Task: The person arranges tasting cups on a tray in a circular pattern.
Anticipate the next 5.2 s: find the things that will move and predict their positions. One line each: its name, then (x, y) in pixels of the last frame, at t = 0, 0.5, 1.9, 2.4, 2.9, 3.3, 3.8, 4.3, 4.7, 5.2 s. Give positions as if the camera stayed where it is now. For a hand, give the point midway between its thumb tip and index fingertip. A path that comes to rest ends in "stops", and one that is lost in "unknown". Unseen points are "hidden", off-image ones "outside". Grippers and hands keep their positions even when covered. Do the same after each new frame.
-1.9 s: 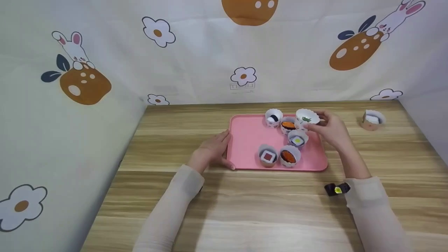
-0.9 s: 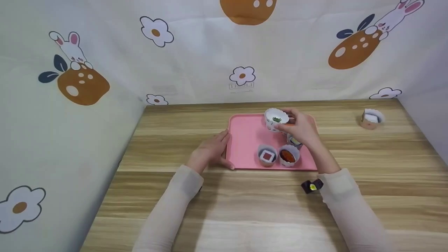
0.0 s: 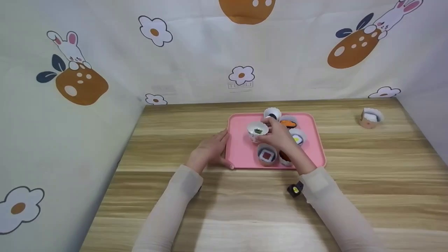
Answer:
right hand: (256, 131) (254, 136) (265, 126) (276, 124) (292, 119) (306, 118) (318, 118) (334, 116) (346, 115) (359, 113)

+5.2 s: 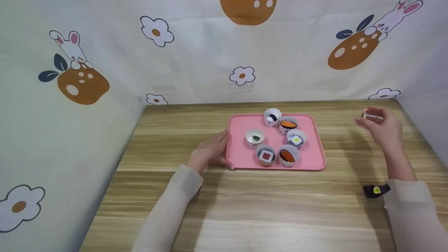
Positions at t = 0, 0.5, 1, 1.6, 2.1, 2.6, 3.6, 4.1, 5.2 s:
brown paper cup with white sushi: (372, 117) (372, 117) (372, 117) (372, 117) (372, 117) (372, 118) (370, 119) (368, 117) (341, 113)
right hand: (359, 114) (367, 110) (375, 108) (376, 109) (375, 112) (372, 116) (372, 118) (368, 117) (340, 112)

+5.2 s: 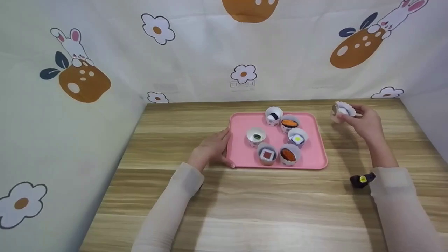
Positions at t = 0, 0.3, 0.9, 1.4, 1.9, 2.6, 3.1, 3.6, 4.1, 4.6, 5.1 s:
brown paper cup with white sushi: (343, 112) (333, 109) (315, 106) (301, 108) (285, 113) (268, 117) (264, 118) (263, 115) (262, 122) (259, 127) (259, 127)
right hand: (342, 111) (331, 107) (313, 105) (298, 107) (283, 112) (266, 118) (262, 119) (261, 117) (259, 123) (263, 124) (276, 122)

